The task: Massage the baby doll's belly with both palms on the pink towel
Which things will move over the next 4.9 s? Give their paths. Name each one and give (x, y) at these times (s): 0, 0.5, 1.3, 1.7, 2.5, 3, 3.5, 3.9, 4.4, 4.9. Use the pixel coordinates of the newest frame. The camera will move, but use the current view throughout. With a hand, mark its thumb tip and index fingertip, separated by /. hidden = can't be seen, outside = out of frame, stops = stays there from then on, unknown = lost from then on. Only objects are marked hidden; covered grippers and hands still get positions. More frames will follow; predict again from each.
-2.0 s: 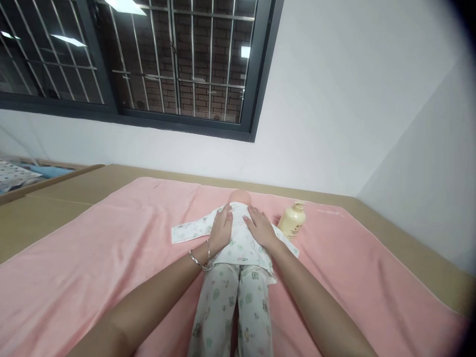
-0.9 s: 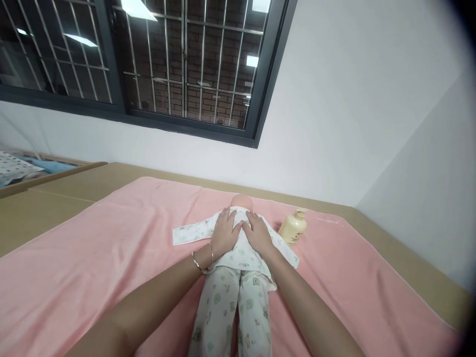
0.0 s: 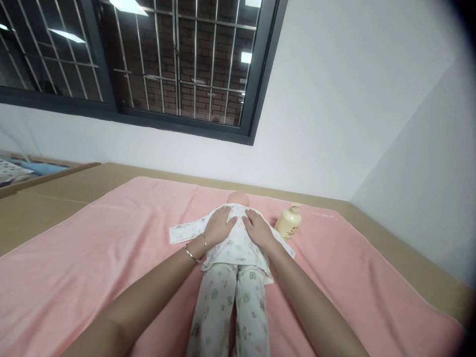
left hand: (237, 217)/(234, 209) (233, 218)/(236, 219) (239, 219)/(238, 212) (238, 220)/(232, 209) (238, 220)/(231, 209) (238, 226)/(241, 220) (237, 224)/(237, 216) (236, 218)/(230, 208) (237, 223)/(243, 216) (238, 221)/(232, 209)
right hand: (245, 216)/(244, 211) (241, 223)/(239, 222) (243, 219)/(240, 211) (243, 219)/(245, 210) (242, 219)/(245, 210) (240, 228)/(236, 217) (240, 226)/(240, 215) (246, 216)/(249, 211) (241, 223)/(239, 214) (242, 221)/(245, 210)

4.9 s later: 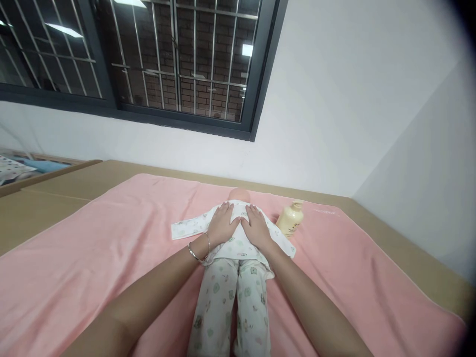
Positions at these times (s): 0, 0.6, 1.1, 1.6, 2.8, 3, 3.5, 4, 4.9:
left hand: (239, 217)/(233, 205) (240, 217)/(233, 205) (240, 217)/(233, 206) (240, 218)/(233, 206) (237, 222)/(238, 213) (236, 218)/(236, 209) (235, 229)/(232, 214) (238, 215)/(230, 204) (235, 216)/(231, 206)

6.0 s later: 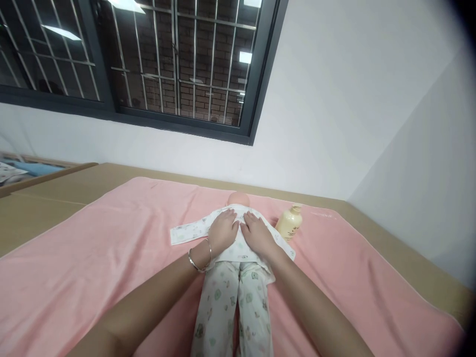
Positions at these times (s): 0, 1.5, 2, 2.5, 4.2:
left hand: (237, 220)/(238, 214) (236, 221)/(234, 210) (237, 221)/(233, 210) (234, 218)/(230, 210) (273, 196)/(289, 200)
right hand: (243, 223)/(243, 214) (242, 221)/(244, 211) (246, 218)/(248, 211) (245, 221)/(242, 206) (281, 202)/(293, 199)

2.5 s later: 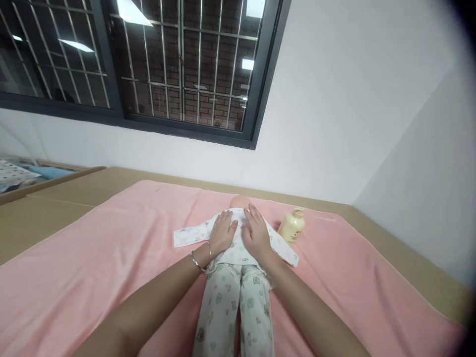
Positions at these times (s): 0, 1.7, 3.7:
left hand: (236, 221)/(233, 213) (275, 199)/(291, 203) (245, 222)/(278, 231)
right hand: (247, 225)/(244, 209) (283, 206)/(295, 203) (235, 287)/(246, 233)

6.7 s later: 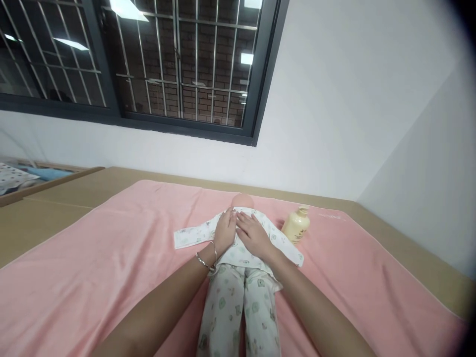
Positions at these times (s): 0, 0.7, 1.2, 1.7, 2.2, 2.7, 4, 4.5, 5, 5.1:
left hand: (234, 213)/(236, 207) (234, 213)/(237, 209) (237, 218)/(236, 212) (241, 224)/(246, 220) (240, 221)/(238, 213) (242, 224)/(244, 224) (243, 221)/(236, 211) (244, 222)/(237, 211) (244, 225)/(248, 221) (243, 225)/(249, 223)
right hand: (238, 228)/(233, 217) (241, 226)/(238, 215) (245, 223)/(248, 213) (246, 224)/(250, 215) (249, 220)/(249, 213) (246, 226)/(243, 219) (248, 220)/(250, 212) (249, 220)/(250, 212) (247, 225)/(247, 217) (247, 225)/(245, 217)

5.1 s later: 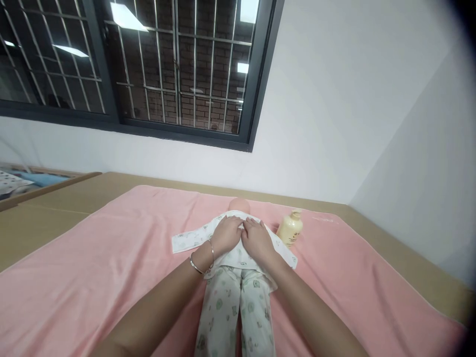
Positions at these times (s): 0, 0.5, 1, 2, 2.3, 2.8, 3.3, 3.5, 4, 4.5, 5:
left hand: (240, 229)/(246, 227) (242, 229)/(245, 227) (239, 225)/(234, 216) (240, 228)/(236, 215) (240, 228)/(237, 216) (240, 228)/(237, 216) (239, 228)/(237, 216) (239, 228)/(237, 216) (239, 227)/(241, 228) (238, 226)/(233, 216) (241, 226)/(242, 217)

